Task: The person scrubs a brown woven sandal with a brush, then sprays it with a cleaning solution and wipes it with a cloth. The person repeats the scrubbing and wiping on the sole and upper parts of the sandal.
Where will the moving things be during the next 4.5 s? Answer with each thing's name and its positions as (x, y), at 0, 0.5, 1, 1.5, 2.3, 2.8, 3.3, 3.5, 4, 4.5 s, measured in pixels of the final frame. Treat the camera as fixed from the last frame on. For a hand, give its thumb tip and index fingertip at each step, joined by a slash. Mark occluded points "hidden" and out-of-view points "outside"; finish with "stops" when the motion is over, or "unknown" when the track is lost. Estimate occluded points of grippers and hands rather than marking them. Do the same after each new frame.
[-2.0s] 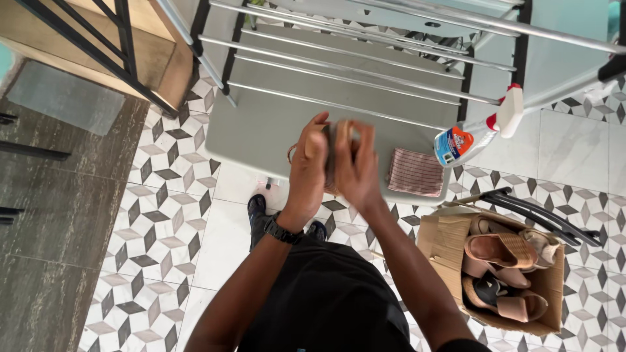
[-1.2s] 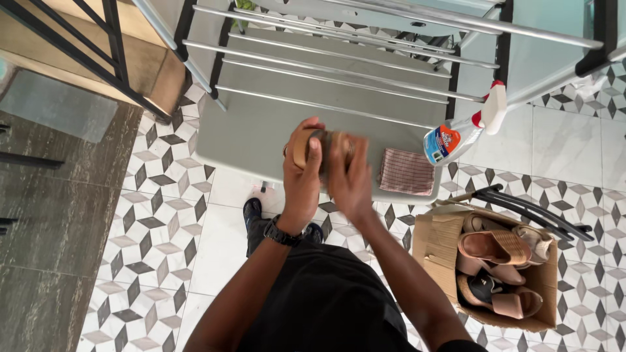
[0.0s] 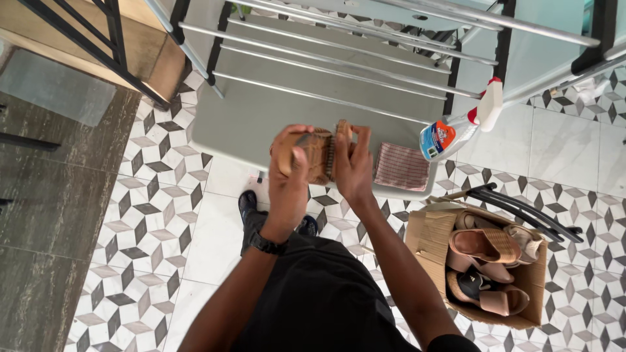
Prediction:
brown woven sandal: (309, 156) (306, 141) (302, 131) (278, 127) (282, 125) (299, 134) (321, 145) (329, 161) (332, 148) (325, 146)
wooden scrub brush: (339, 149) (331, 150) (340, 137) (305, 136) (370, 151) (380, 141) (382, 99) (384, 95) (386, 88) (313, 140)
left hand: (298, 150)/(304, 129) (292, 132)/(305, 113) (287, 124)/(300, 107) (273, 120)/(287, 106) (227, 116)/(251, 98) (229, 121)/(247, 102) (302, 148)/(309, 117) (311, 166)/(329, 137) (329, 158)/(334, 134) (326, 157)/(328, 117)
right hand: (342, 133)/(348, 127) (334, 148)/(339, 138) (345, 122)/(347, 121) (312, 134)/(316, 127) (382, 139)/(368, 136) (366, 147)/(372, 127) (356, 124)/(368, 90) (360, 124)/(368, 90) (384, 87)/(398, 80) (314, 146)/(330, 113)

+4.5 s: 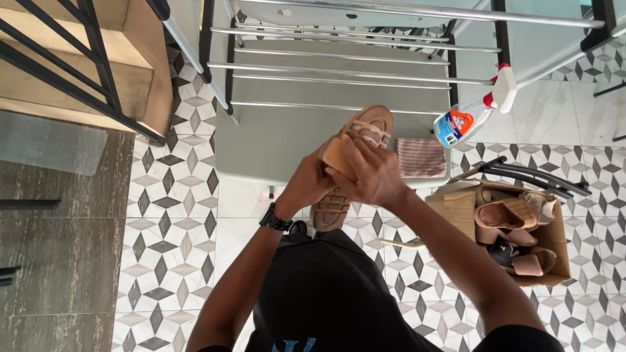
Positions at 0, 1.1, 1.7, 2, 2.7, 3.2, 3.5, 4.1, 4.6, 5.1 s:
brown woven sandal: (348, 161) (331, 163) (329, 166) (330, 166) (332, 158) (331, 161) (328, 164) (317, 161) (312, 158) (318, 157)
wooden scrub brush: (338, 158) (358, 122) (357, 133) (351, 137) (348, 144) (338, 158) (339, 170) (342, 163) (342, 154) (327, 202)
left hand: (352, 172)/(345, 133) (338, 174)/(328, 149) (337, 177)/(328, 153) (336, 174)/(328, 149) (339, 166)/(328, 146) (342, 174)/(327, 148) (332, 181)/(325, 155) (320, 168)/(313, 146) (311, 161)/(305, 141) (300, 135)/(308, 142)
right hand: (339, 163)/(351, 130) (353, 121)/(362, 107) (354, 126)/(363, 108) (346, 135)/(368, 112) (341, 151)/(349, 130) (340, 164)/(344, 144) (343, 170)/(348, 159) (340, 163)/(349, 150) (335, 176)/(339, 154) (327, 206)/(327, 183)

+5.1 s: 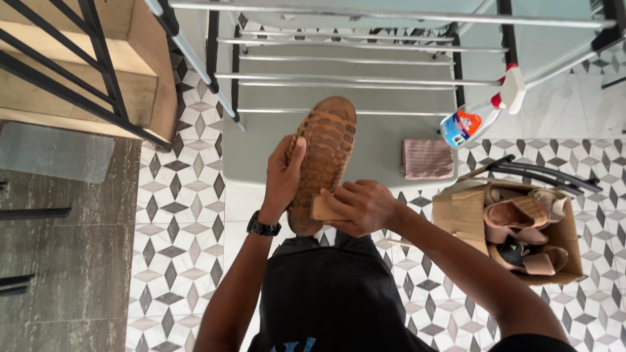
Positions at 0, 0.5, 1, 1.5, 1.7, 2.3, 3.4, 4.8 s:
brown woven sandal: (321, 161) (320, 163) (326, 156) (332, 160) (332, 165) (328, 169) (307, 161) (324, 174)
wooden scrub brush: (330, 206) (337, 158) (340, 164) (365, 118) (382, 115) (359, 157) (368, 173) (370, 187)
left hand: (302, 140)/(310, 147) (310, 141)/(318, 142) (322, 148)/(321, 140) (333, 160)/(327, 142) (328, 165)/(323, 152) (322, 161)/(320, 153) (319, 187)/(324, 175) (325, 167)/(316, 169)
right hand: (330, 210)/(330, 187) (333, 168)/(344, 145) (339, 170)/(344, 150) (354, 123)/(366, 104) (366, 117)/(375, 103) (353, 158)/(360, 148) (362, 159)/(357, 158) (362, 176)/(365, 176)

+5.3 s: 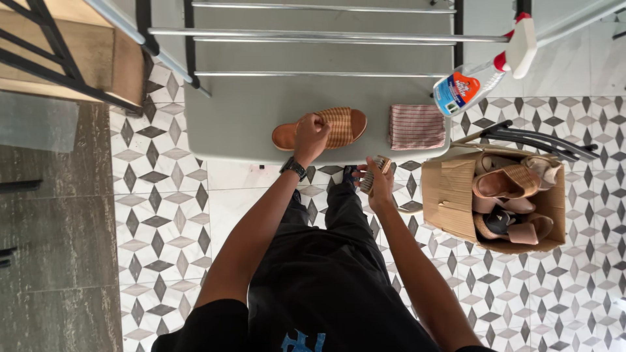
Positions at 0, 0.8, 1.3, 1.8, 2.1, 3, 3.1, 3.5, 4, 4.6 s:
brown woven sandal: (323, 129) (316, 131) (316, 131) (316, 131) (316, 131) (316, 131) (316, 131) (311, 127) (329, 132) (361, 123)
wooden scrub brush: (374, 174) (321, 161) (223, 162) (182, 139) (186, 131) (185, 122) stops
left hand: (330, 123)/(322, 124) (324, 177)/(305, 151) (240, 168)/(221, 162) (202, 147)/(183, 145) (203, 140)/(183, 135) (308, 163)/(314, 126) (309, 160)/(322, 121) (303, 149)/(322, 113) (333, 148)/(326, 112) (359, 134)/(346, 104)
right hand: (369, 158)/(370, 159) (322, 146)/(322, 147) (240, 156)/(242, 152) (263, 164)/(262, 167) (287, 167)/(285, 171) (326, 175)/(322, 179) (327, 177)/(323, 180) (337, 182)/(332, 184) (341, 171)/(343, 162) (343, 180)/(382, 133)

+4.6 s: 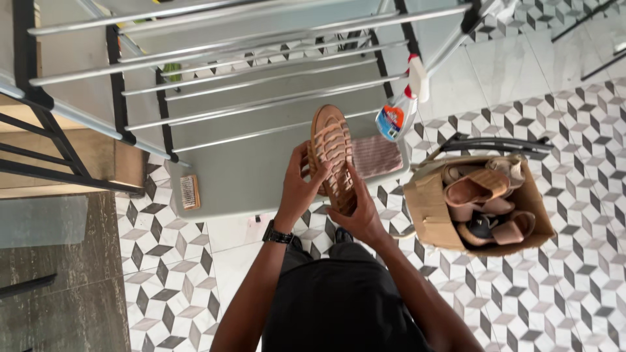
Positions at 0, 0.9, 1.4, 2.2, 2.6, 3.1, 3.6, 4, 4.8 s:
brown woven sandal: (333, 156) (330, 152) (330, 164) (324, 170) (292, 155) (278, 156) (279, 162) stops
cleaner spray bottle: (401, 108) (401, 108) (395, 102) (400, 104) (395, 103) (380, 152) (375, 161) (364, 172) (364, 187)
left hand: (329, 167)/(315, 144) (304, 131)/(313, 129) (298, 147)/(308, 143) (294, 154)/(303, 152) (270, 142)/(275, 156) (306, 170)/(306, 158) (335, 151)/(334, 138) (344, 170)/(344, 148) (349, 188)/(351, 163)
right hand: (327, 211)/(351, 162) (392, 131)/(415, 109) (387, 98)/(403, 95) (397, 81)/(410, 80) (402, 86)/(413, 89) (390, 136)/(392, 124) (384, 155)/(383, 139) (373, 166)/(370, 149) (376, 180)/(369, 161)

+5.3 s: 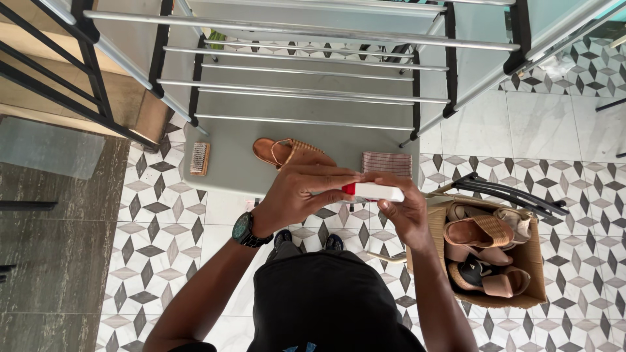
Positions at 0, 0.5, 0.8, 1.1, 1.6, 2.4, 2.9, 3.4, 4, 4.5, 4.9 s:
brown woven sandal: (291, 154) (291, 154) (291, 154) (291, 154) (291, 154) (291, 154) (289, 143) (304, 141) (294, 145) (295, 154) (291, 148)
cleaner spray bottle: (364, 194) (362, 194) (358, 193) (356, 199) (360, 206) (363, 212) (366, 213) (370, 210) (383, 173) (379, 171) (376, 173)
left hand: (346, 203)/(357, 179) (347, 204)/(354, 182) (349, 196)/(350, 176) (357, 192)/(360, 175) (355, 202)/(362, 184) (265, 169)/(265, 157) (276, 163)/(273, 158) (292, 152)/(289, 159) (299, 152)/(297, 158) (299, 152)/(299, 161) (293, 148)/(297, 158)
right hand: (379, 201)/(378, 182) (378, 202)/(377, 184) (374, 198)/(374, 178) (367, 212)/(373, 170) (353, 211)/(350, 194) (362, 195)/(357, 183) (364, 194)/(364, 178) (376, 180)/(367, 172) (374, 126)/(365, 130) (379, 118)/(366, 124) (374, 125)/(363, 128)

